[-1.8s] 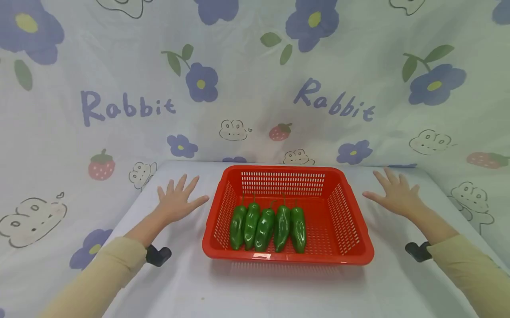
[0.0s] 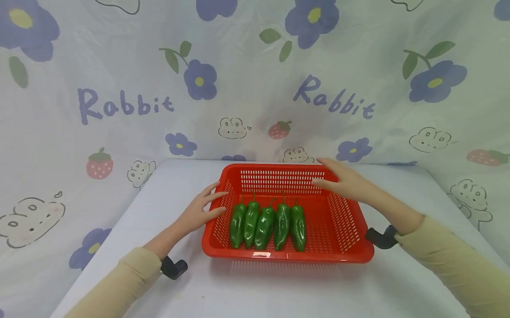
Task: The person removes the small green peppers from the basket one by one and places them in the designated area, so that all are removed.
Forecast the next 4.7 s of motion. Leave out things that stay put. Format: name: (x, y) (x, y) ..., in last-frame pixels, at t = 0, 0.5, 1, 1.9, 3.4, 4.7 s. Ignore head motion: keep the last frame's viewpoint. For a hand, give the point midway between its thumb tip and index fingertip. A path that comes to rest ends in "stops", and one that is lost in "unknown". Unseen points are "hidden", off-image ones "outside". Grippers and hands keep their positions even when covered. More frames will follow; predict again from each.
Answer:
small green pepper: (298, 228) (298, 228) (298, 228) (298, 229) (295, 218) (303, 190)
right hand: (308, 170) (296, 181) (289, 194) (288, 211) (284, 204) (295, 172)

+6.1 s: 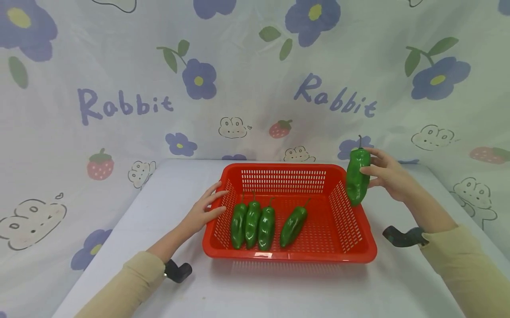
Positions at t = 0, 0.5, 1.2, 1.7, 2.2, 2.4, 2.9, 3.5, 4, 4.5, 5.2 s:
small green pepper: (358, 177) (370, 180) (371, 192) (370, 198) (370, 202) stops
right hand: (354, 159) (365, 164) (364, 177) (362, 184) (362, 189) (362, 190) (365, 191) (368, 189) (369, 181) (361, 169) (343, 156)

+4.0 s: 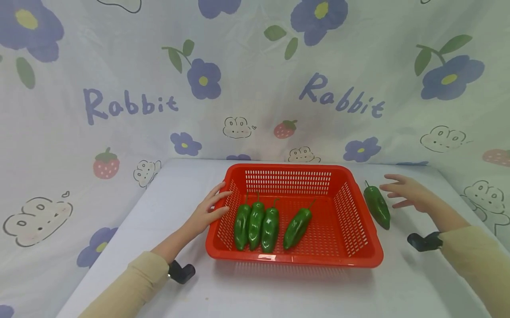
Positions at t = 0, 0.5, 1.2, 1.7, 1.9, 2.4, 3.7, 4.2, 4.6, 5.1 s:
right hand: (376, 182) (367, 171) (349, 158) (326, 164) (318, 169) (301, 184) (283, 206) (280, 214) (279, 219) (278, 221)

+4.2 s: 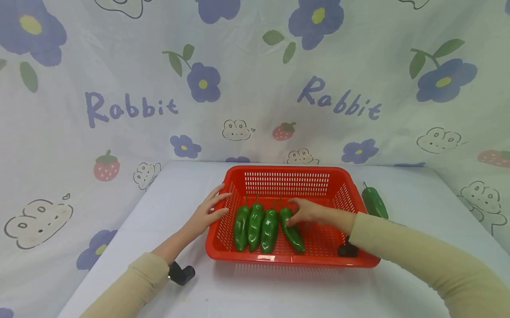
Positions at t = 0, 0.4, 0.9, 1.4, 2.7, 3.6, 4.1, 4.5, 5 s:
small green pepper: (291, 231) (291, 231) (288, 232) (288, 228) (290, 202) (319, 181) (345, 174) (366, 174) (385, 177)
right hand: (279, 215) (278, 220) (277, 222) (277, 216) (282, 187) (312, 166) (340, 158) (365, 157) (383, 161)

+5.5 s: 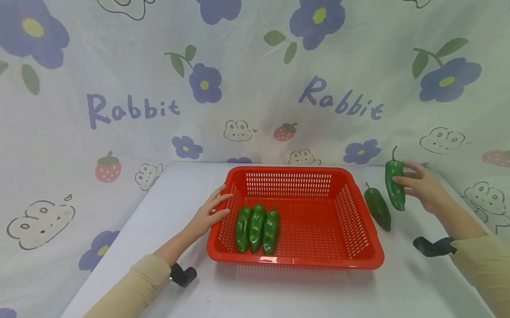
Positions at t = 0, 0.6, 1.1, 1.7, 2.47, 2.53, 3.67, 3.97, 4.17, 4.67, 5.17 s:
small green pepper: (394, 185) (396, 195) (397, 201) (397, 208) (397, 208) stops
right hand: (391, 170) (394, 181) unknown

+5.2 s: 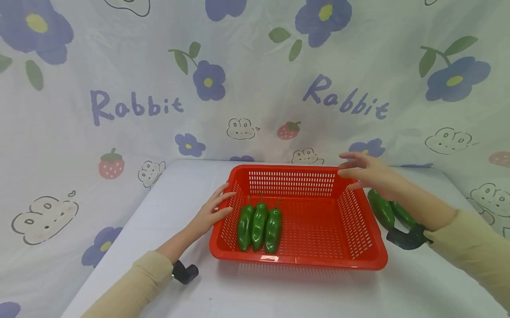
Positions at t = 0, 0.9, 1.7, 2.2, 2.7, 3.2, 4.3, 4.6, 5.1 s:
small green pepper: (273, 231) (273, 231) (273, 231) (273, 231) (273, 231) (274, 231) (273, 229) (276, 227) (281, 216)
right hand: (332, 164) (295, 179) (277, 199) (271, 210) (269, 214) (265, 213) (264, 213) (266, 210) (271, 198)

